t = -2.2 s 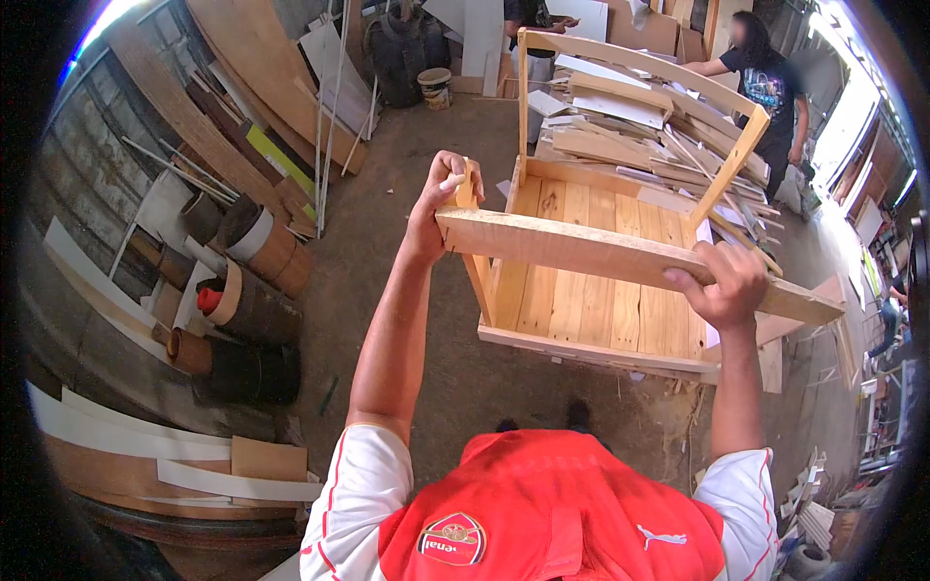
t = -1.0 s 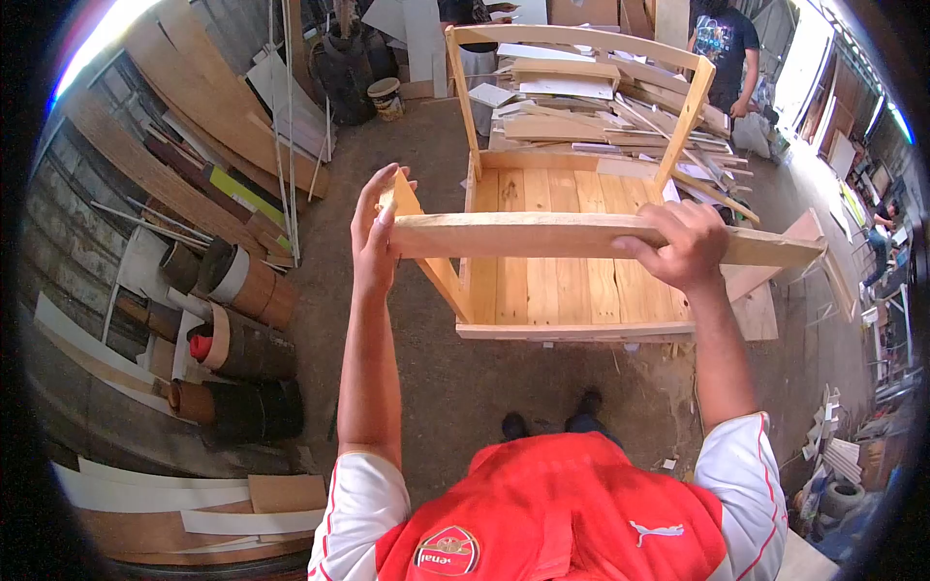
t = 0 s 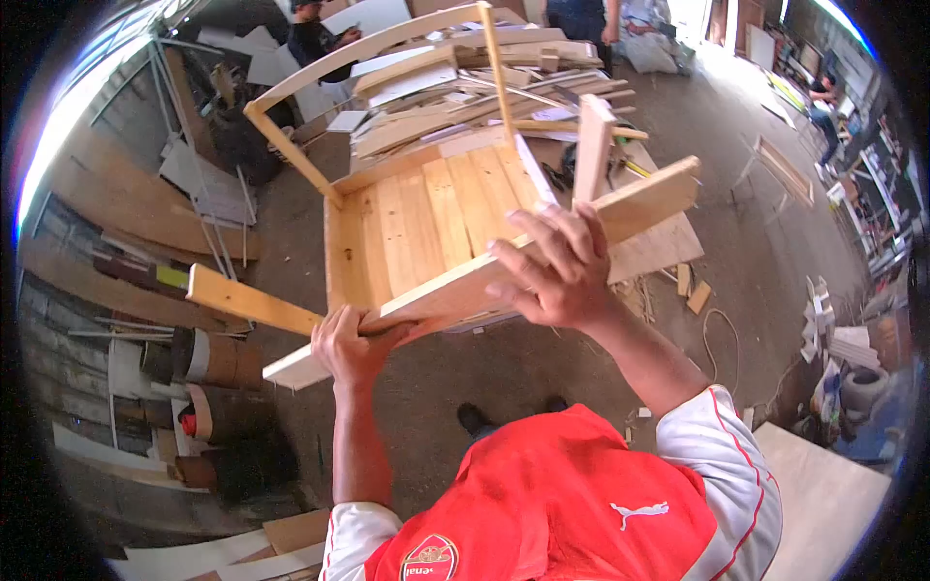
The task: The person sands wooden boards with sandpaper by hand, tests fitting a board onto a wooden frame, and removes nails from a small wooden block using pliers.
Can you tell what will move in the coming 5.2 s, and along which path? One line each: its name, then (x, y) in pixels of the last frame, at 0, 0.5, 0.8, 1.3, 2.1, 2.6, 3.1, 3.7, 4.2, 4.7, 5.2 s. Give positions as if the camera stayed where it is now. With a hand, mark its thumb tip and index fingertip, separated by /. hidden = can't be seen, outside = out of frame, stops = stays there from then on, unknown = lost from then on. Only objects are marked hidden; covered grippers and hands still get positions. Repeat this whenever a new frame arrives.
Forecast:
long pale wooden plank: (487, 280) (578, 285) (603, 282) (620, 216) (586, 173) (570, 173) stops
dark-handled pliers: hidden hidden hidden (552, 179) (552, 179) (552, 179) (550, 167) (559, 180) (600, 181) (629, 205) (648, 186)
left hand: (410, 325)/(369, 323) (538, 322)/(513, 325) (581, 302)/(562, 311) (632, 227)/(627, 241) (602, 174)/(593, 177) (568, 169)/(562, 179) (556, 164)/(563, 174) (572, 193)/(574, 196) (597, 205)/(594, 218) (625, 214)/(607, 213) (646, 186)/(645, 191)
right hand: (495, 288)/(502, 244) (620, 239)/(651, 206) (636, 243)/(663, 214) (650, 235)/(657, 207) (611, 174)/(610, 165) (577, 173)/(571, 162) (557, 179)/(556, 173) (569, 183)/(571, 181) (601, 181)/(604, 179) (630, 201)/(631, 202) (652, 184)/(653, 185)

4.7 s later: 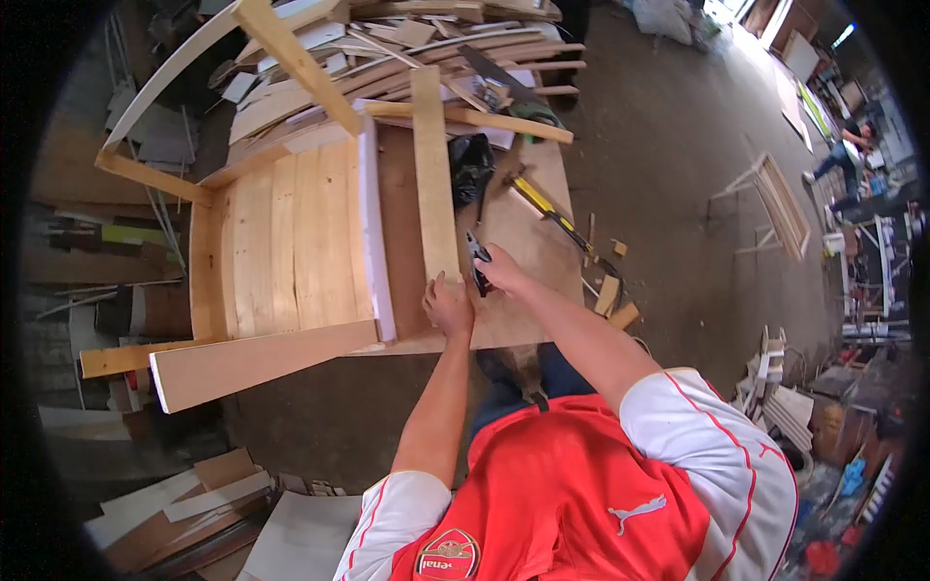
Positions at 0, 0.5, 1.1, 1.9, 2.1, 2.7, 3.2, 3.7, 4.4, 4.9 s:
dark-handled pliers: (478, 261) (524, 233) (581, 181) (508, 65) (486, 49) (409, 19) (403, 22) (402, 24) (414, 9) outside
left hand: (460, 280)/(439, 273) (509, 242)/(514, 242) (586, 217)/(565, 210) (499, 64)/(503, 69) (478, 40)/(486, 47) (421, 14)/(422, 26) (418, 27)/(422, 35) (428, 33)/(435, 40) (422, 42)/(421, 49) (402, 13)/(421, 6)
right hand: (475, 262)/(479, 262) (527, 236)/(531, 236) (587, 182)/(587, 178) (519, 67)/(512, 66) (493, 51)/(484, 46) (416, 15)/(410, 13) (412, 18)/(403, 19) (410, 20)/(407, 19) (421, 4)/(411, 4) outside

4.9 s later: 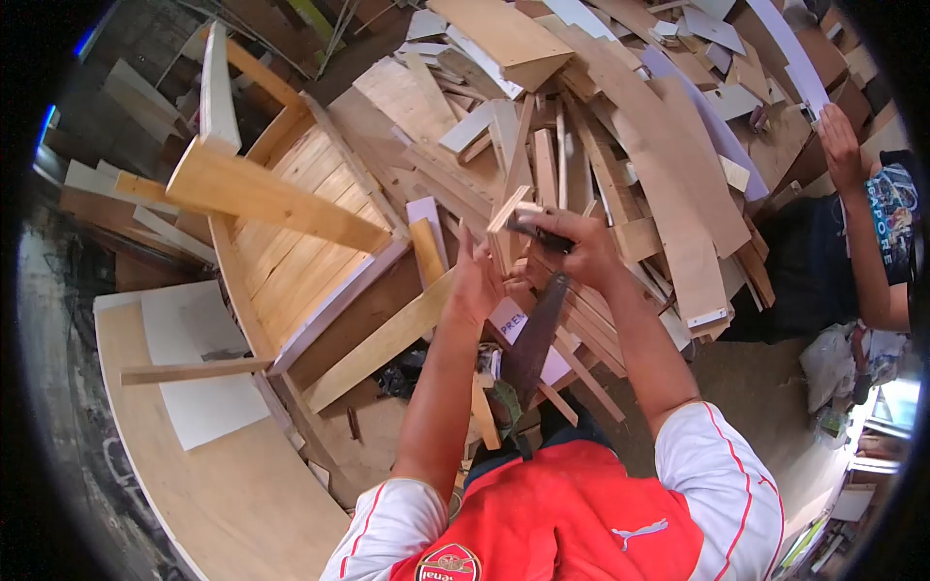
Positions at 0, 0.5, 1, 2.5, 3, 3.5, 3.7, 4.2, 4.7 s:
dark-handled pliers: (539, 232) (427, 374) (324, 467) (260, 534) (257, 515) (268, 459) (304, 440) (368, 397) (255, 438)
small wooden block with nails: (509, 229) (388, 351) (320, 417) (253, 474) (256, 457) (280, 404) (301, 392) (308, 393) (286, 379)
left hand: (473, 225)/(516, 232) (345, 358)/(372, 345) (272, 437)/(296, 416) (243, 500)/(241, 488) (243, 479)/(243, 468) (261, 418)/(268, 410) (282, 399)/(293, 397) (286, 393)/(300, 393) (251, 376)/(272, 380)
right hand: (539, 250)/(524, 220) (413, 394)/(417, 378) (324, 482)/(324, 468) (259, 538)/(263, 534) (256, 516)/(259, 517) (265, 452)/(265, 460) (304, 433)/(299, 436) (370, 387)/(365, 386) (252, 437)/(252, 431)

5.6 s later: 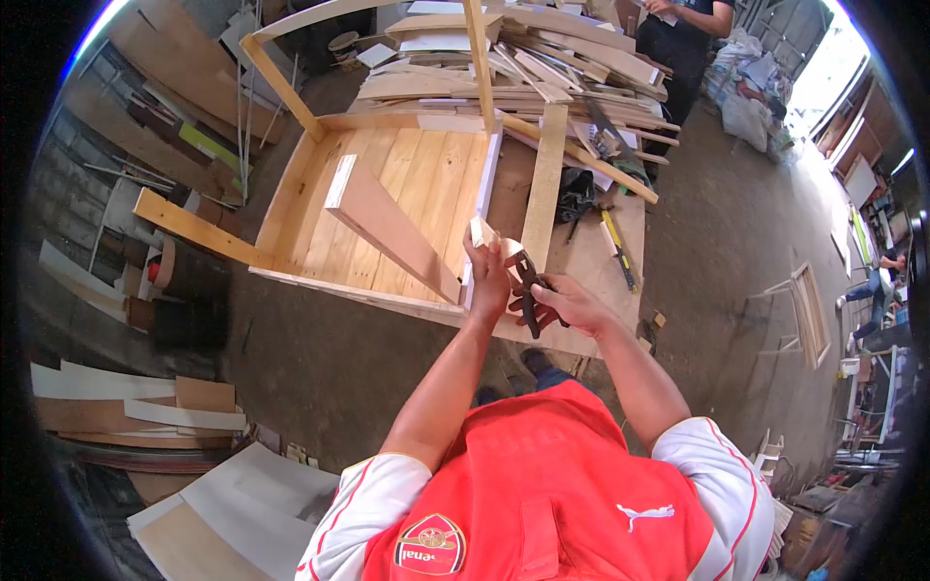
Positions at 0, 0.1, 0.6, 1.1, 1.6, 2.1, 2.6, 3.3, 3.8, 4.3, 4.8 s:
dark-handled pliers: (530, 290) (532, 289) (551, 289) (568, 284) (581, 280) (553, 287) (553, 282) (557, 278) (577, 283) (589, 277) (591, 268)
small wooden block with nails: (491, 245) (493, 243) (522, 232) (547, 229) (559, 235) (524, 232) (516, 238) (524, 244) (528, 248) (543, 254) (545, 244)
left hand: (491, 237)/(482, 227) (497, 240)/(492, 231) (523, 225)/(532, 226) (544, 220)/(556, 220) (544, 219)/(570, 220) (499, 216)/(521, 211) (500, 218)/(522, 226) (496, 224)/(529, 233) (509, 230)/(520, 226) (528, 231)/(539, 232) (532, 227)/(541, 228)
right hand: (532, 286)/(519, 295) (531, 290)/(522, 299) (540, 294)/(544, 306) (558, 289)/(560, 295) (579, 274)/(577, 290) (549, 281)/(539, 295) (551, 265)/(526, 282) (546, 275)/(550, 291) (569, 279)/(568, 293) (585, 279)/(582, 282) (588, 266)/(580, 278)

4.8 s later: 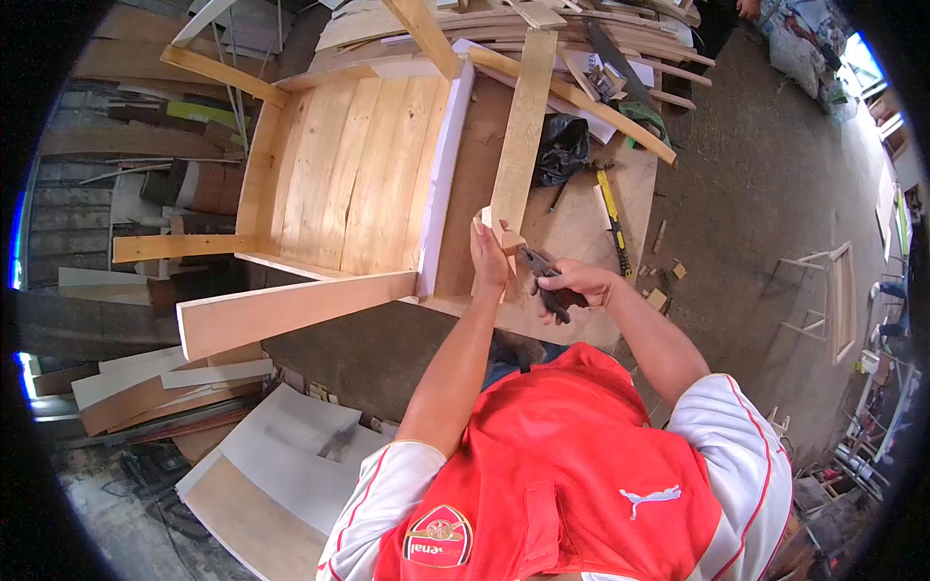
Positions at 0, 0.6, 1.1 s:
left hand: (477, 223)/(498, 214) (475, 202)/(527, 223) (480, 208)/(527, 225)

